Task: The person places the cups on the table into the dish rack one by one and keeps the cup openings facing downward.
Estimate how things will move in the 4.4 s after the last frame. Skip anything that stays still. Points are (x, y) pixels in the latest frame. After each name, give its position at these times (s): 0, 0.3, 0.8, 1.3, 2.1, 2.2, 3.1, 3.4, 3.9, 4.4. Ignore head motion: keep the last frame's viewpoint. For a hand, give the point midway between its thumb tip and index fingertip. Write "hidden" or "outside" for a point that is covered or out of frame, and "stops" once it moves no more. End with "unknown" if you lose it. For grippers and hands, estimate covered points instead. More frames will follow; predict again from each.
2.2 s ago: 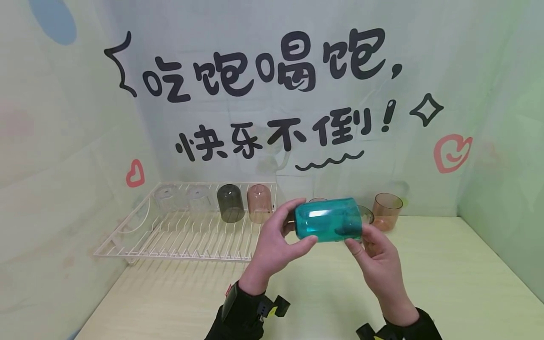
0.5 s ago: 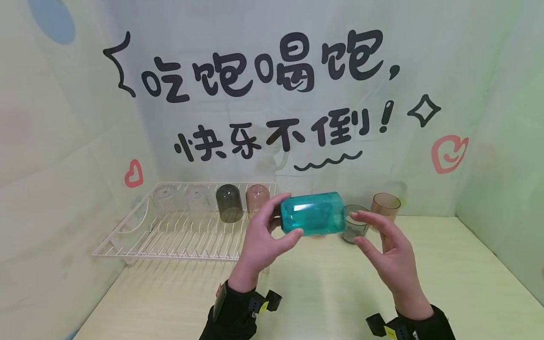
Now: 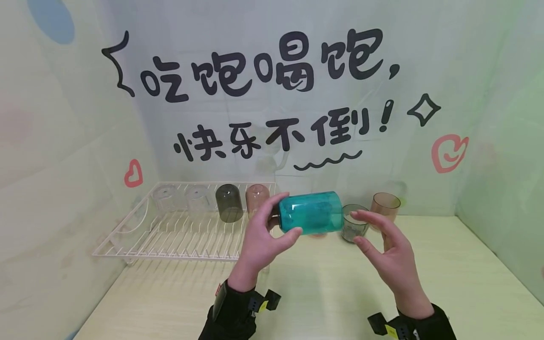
teal plastic cup: (310, 213) (306, 214) (294, 215) (279, 215) (255, 216) (252, 216) (221, 216) (212, 218) (194, 220) (177, 220)
left hand: (291, 209) (286, 211) (275, 211) (264, 211) (242, 212) (238, 212) (211, 210) (202, 211) (186, 212) (170, 209)
right hand: (351, 225) (351, 226) (352, 230) (354, 234) (359, 238) (359, 239) (365, 242) (367, 242) (369, 241) (375, 237)

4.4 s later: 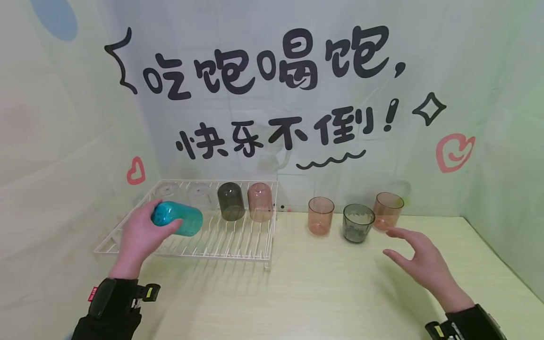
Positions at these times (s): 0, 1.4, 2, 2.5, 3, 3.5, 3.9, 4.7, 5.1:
teal plastic cup: (178, 218) (148, 229) (145, 229) stops
left hand: (172, 208) (144, 221) (143, 223) (143, 221) (145, 221) (144, 220) (142, 219) (144, 214) (146, 217)
right hand: (378, 238) (392, 228) (391, 224) (390, 221) (389, 221) (388, 216) (389, 215) (387, 211) (386, 211)

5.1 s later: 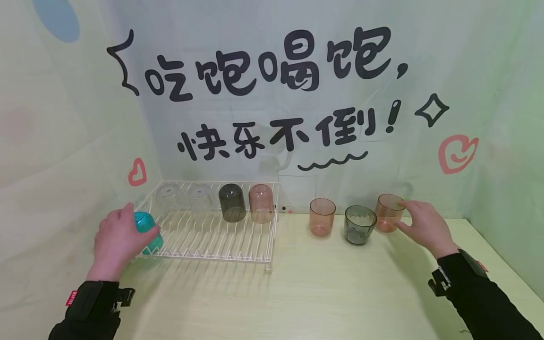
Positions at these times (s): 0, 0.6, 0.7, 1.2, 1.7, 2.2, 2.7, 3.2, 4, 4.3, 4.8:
translucent pink cup: (389, 212) (389, 212) (389, 212) (389, 212) (389, 212) (389, 213) (390, 213) (394, 215) (409, 218) (415, 218) (419, 216)
left hand: (147, 218) (161, 218) (164, 219) (176, 224) (191, 227) (202, 229) (211, 230) (221, 229) (232, 226) (236, 226) (244, 225)
right hand: (388, 213) (381, 211) (381, 210) (378, 209) (376, 209) (373, 213) (381, 213) (380, 218) (398, 220) (404, 221) (410, 221)

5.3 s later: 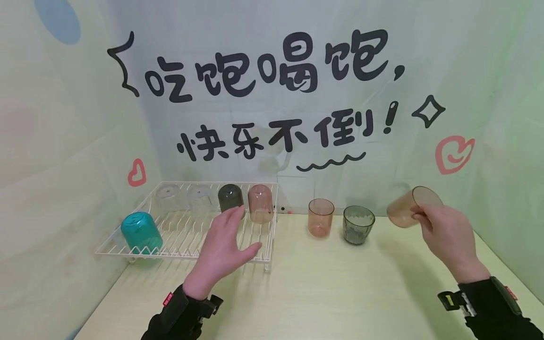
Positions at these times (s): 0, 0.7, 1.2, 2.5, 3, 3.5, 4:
translucent pink cup: (413, 207) (397, 205) (383, 204) (347, 211) (335, 210) (326, 211) (320, 213)
left hand: (249, 223) (256, 222) (261, 220) (280, 221) (287, 219) (293, 215) (297, 212)
right hand: (404, 214) (389, 212) (377, 214) (349, 223) (341, 221) (337, 222) (333, 223)

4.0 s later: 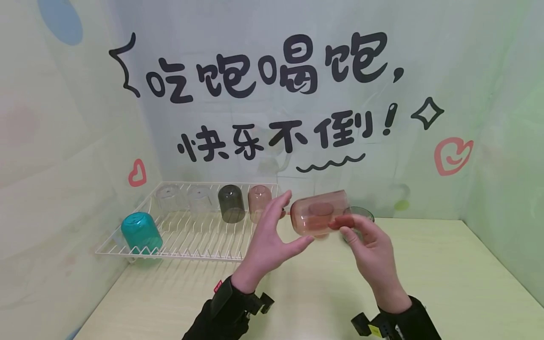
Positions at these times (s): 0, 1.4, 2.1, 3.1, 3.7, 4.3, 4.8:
translucent pink cup: (320, 213) (316, 218) (311, 217) (292, 213) (277, 213) (263, 213) (253, 215)
left hand: (297, 212) (300, 216) (294, 214) (276, 211) (262, 210) (249, 210) (242, 211)
right hand: (333, 223) (331, 227) (333, 226) (342, 227) (345, 226) (349, 228) (352, 232)

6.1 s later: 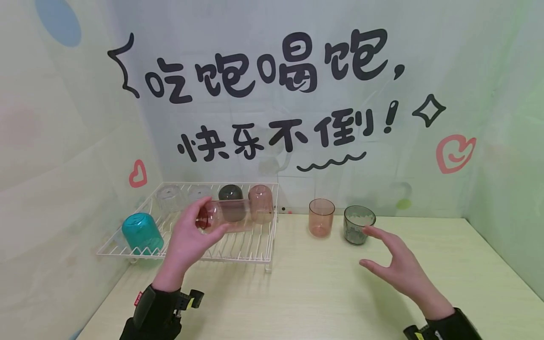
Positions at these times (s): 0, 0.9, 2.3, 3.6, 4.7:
translucent pink cup: (224, 216) (209, 220) (188, 228) (182, 232) (183, 234)
left hand: (220, 211) (204, 211) (184, 215) (181, 222) (183, 224)
right hand: (356, 242) (362, 243) (367, 241) (366, 227) (361, 225)

